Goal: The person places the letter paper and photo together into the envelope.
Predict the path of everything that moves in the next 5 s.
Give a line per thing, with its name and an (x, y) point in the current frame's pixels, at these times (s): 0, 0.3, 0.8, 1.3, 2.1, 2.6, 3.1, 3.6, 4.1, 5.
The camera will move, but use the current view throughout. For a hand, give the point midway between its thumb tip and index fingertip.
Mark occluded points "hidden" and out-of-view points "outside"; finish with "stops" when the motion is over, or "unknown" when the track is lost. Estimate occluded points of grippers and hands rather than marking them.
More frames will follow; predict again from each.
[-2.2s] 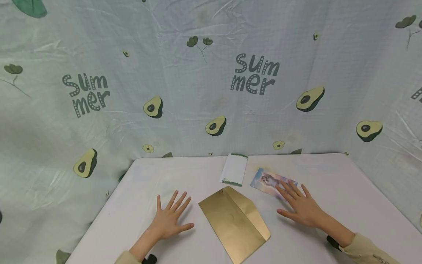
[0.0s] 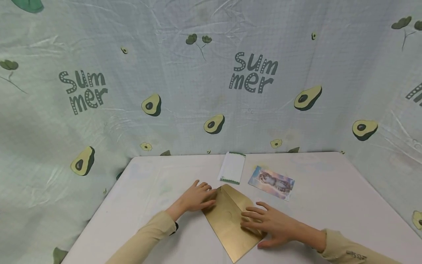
left hand: (213, 196) (217, 195) (221, 197) (222, 199) (221, 197) (222, 198) (217, 205) (211, 207) stops
right hand: (246, 235) (247, 237) (246, 236) (246, 236) (246, 235) (249, 234) (251, 235) (251, 235) (251, 234) (263, 196)

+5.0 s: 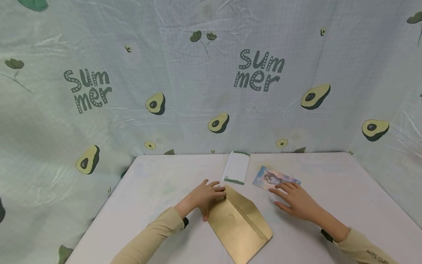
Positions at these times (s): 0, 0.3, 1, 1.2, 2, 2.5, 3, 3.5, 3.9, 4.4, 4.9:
colorful cat photo: (277, 183) (277, 183) (276, 183) (276, 183) (276, 182) (278, 183) (281, 180) (283, 182) (279, 188) (270, 196) (260, 201)
right hand: (268, 197) (274, 183) (277, 180) (274, 181) (278, 182) (282, 179) (289, 173) (292, 174) (291, 179) (282, 187) (271, 194)

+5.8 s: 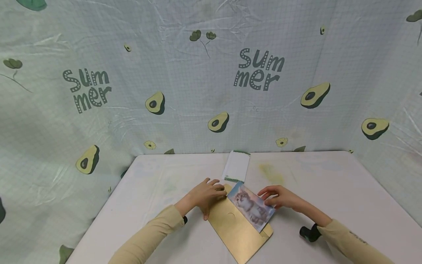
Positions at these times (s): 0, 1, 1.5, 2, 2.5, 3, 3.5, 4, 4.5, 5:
colorful cat photo: (251, 207) (248, 214) stops
right hand: (259, 199) (254, 211) (250, 215) (247, 220) (247, 221) (250, 203) (245, 175) (242, 168) (240, 172) (240, 174)

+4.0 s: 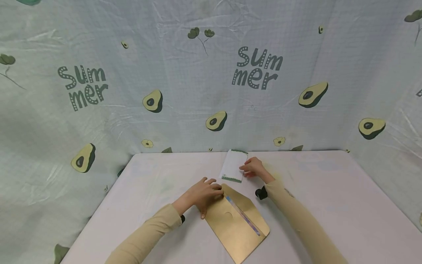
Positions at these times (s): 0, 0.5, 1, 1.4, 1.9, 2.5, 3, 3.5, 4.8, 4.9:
folded white letter paper with green borders: (233, 166) (233, 167) (233, 167) (233, 167) (233, 166) (238, 170) (250, 170) (257, 173) (253, 203) (253, 204)
right hand: (240, 167) (237, 171) (238, 173) (237, 173) (238, 170) (245, 173) (257, 174) (270, 177) (266, 202) (265, 203)

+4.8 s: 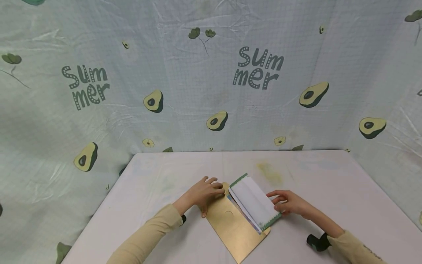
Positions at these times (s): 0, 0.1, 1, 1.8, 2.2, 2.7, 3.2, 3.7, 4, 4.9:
folded white letter paper with green borders: (254, 202) (254, 202) (252, 193) (249, 189) (254, 183) (247, 185) (244, 187) (245, 198) (248, 202) (251, 206)
right hand: (267, 201) (266, 202) (264, 195) (261, 189) (264, 187) (258, 187) (256, 190) (257, 200) (260, 202) (263, 203)

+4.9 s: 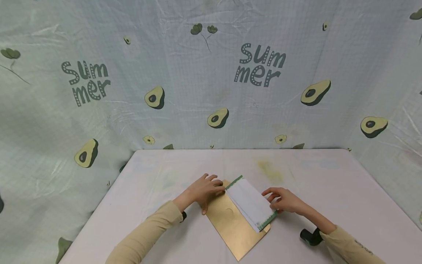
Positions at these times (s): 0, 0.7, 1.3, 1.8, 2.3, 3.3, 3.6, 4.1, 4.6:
folded white letter paper with green borders: (251, 203) (247, 191) (245, 182) (243, 189) (247, 196) (245, 209) (245, 210) (243, 211) (243, 213)
right hand: (263, 201) (260, 193) (256, 186) (255, 192) (258, 199) (250, 211) (247, 213) (246, 215) (244, 216)

